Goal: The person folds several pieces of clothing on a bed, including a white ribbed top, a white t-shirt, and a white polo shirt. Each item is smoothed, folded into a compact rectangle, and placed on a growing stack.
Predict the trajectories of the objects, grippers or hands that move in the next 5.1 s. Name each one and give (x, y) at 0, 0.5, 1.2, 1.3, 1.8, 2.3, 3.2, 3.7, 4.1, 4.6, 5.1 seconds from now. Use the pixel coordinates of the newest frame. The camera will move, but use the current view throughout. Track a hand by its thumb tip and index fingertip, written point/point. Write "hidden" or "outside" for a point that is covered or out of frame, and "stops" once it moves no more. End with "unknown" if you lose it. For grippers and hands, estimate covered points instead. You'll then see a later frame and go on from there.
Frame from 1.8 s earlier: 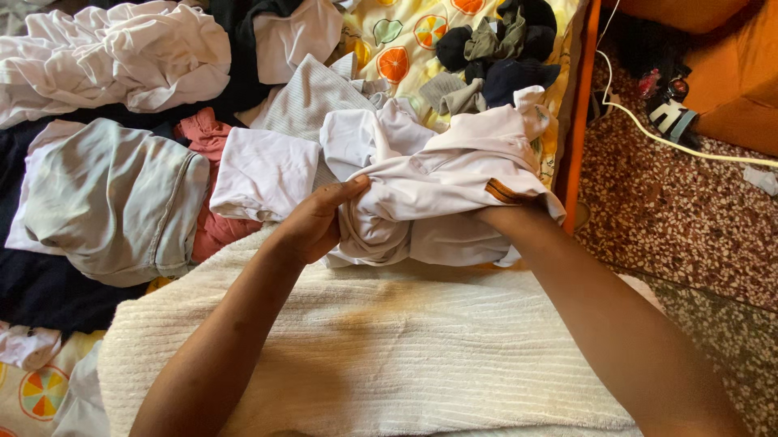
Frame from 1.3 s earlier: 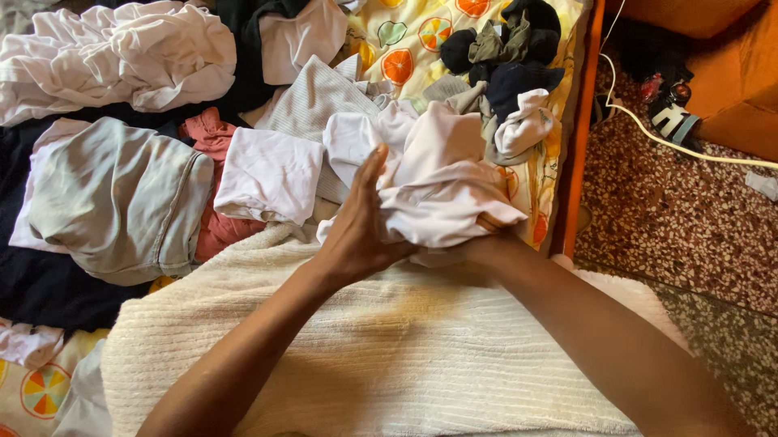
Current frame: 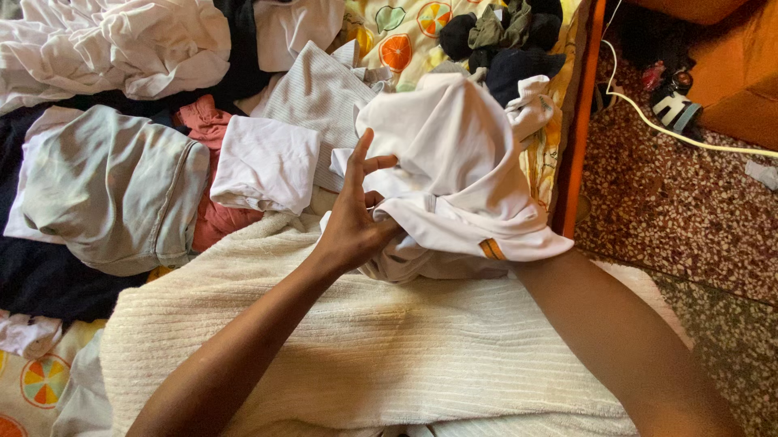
white polo shirt: (444, 182) (438, 182) (401, 209) (398, 202) (445, 119) (432, 157) (444, 150) (463, 161) (445, 161) (474, 99) (454, 38)
left hand: (415, 225)/(375, 141) (386, 209)/(402, 181) (326, 151)/(357, 145) (312, 145)/(339, 138) (244, 109)/(246, 92) (327, 150)/(318, 140) (526, 238)/(521, 228) (517, 244)/(510, 233) (419, 102)/(425, 106) outside outside
right hand: (427, 140)/(398, 129) (405, 168)/(379, 163) (385, 188)/(374, 191) (413, 167)/(397, 171) (669, 34)/(645, 38) (592, 65)/(572, 70) (585, 65)/(571, 56) (609, 60)/(593, 46) (517, 108)/(547, 75) outside outside

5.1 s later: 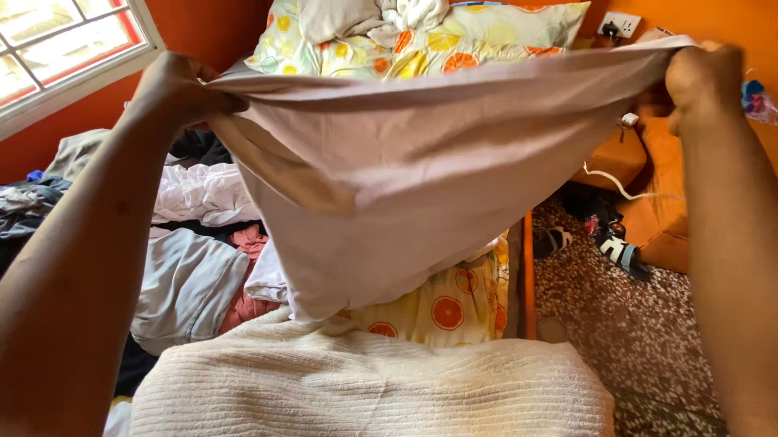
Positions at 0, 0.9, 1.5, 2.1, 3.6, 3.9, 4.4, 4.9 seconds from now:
white polo shirt: (407, 182) (425, 193) (426, 186) (416, 208) (383, 239) stops
left hand: (236, 106)/(221, 97) (261, 155)/(250, 133) (242, 112)/(254, 120) (245, 128)/(239, 134) (305, 321)/(308, 307) (307, 306)/(308, 298) (266, 270)/(264, 263) (275, 309)/(274, 301)
right hand: (675, 51)/(660, 47) (722, 4)/outside (721, 27)/(713, 17) (661, 85)/(658, 86) (477, 314)/(465, 311) (488, 316)/(482, 312) (515, 293)/(508, 290) (543, 316)/(534, 318)

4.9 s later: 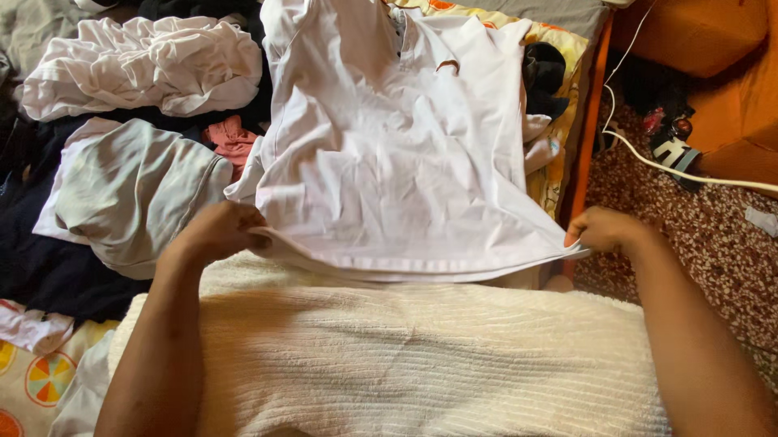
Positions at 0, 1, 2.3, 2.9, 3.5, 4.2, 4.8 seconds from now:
white polo shirt: (391, 143) (397, 139) (414, 156) (423, 166) (429, 162) (431, 167) (456, 159)
left hand: (264, 240)/(261, 229) (285, 257)/(275, 247) (312, 257)/(303, 256) (348, 284)/(326, 289) (334, 223)/(313, 196) (334, 210)/(334, 203) (301, 148)/(312, 157)
right hand: (581, 243)/(569, 244) (587, 182)/(588, 176) (545, 247)/(559, 256) (541, 286)/(553, 280) (533, 265)/(547, 254) (487, 230)/(501, 210) (333, 124)/(340, 123)

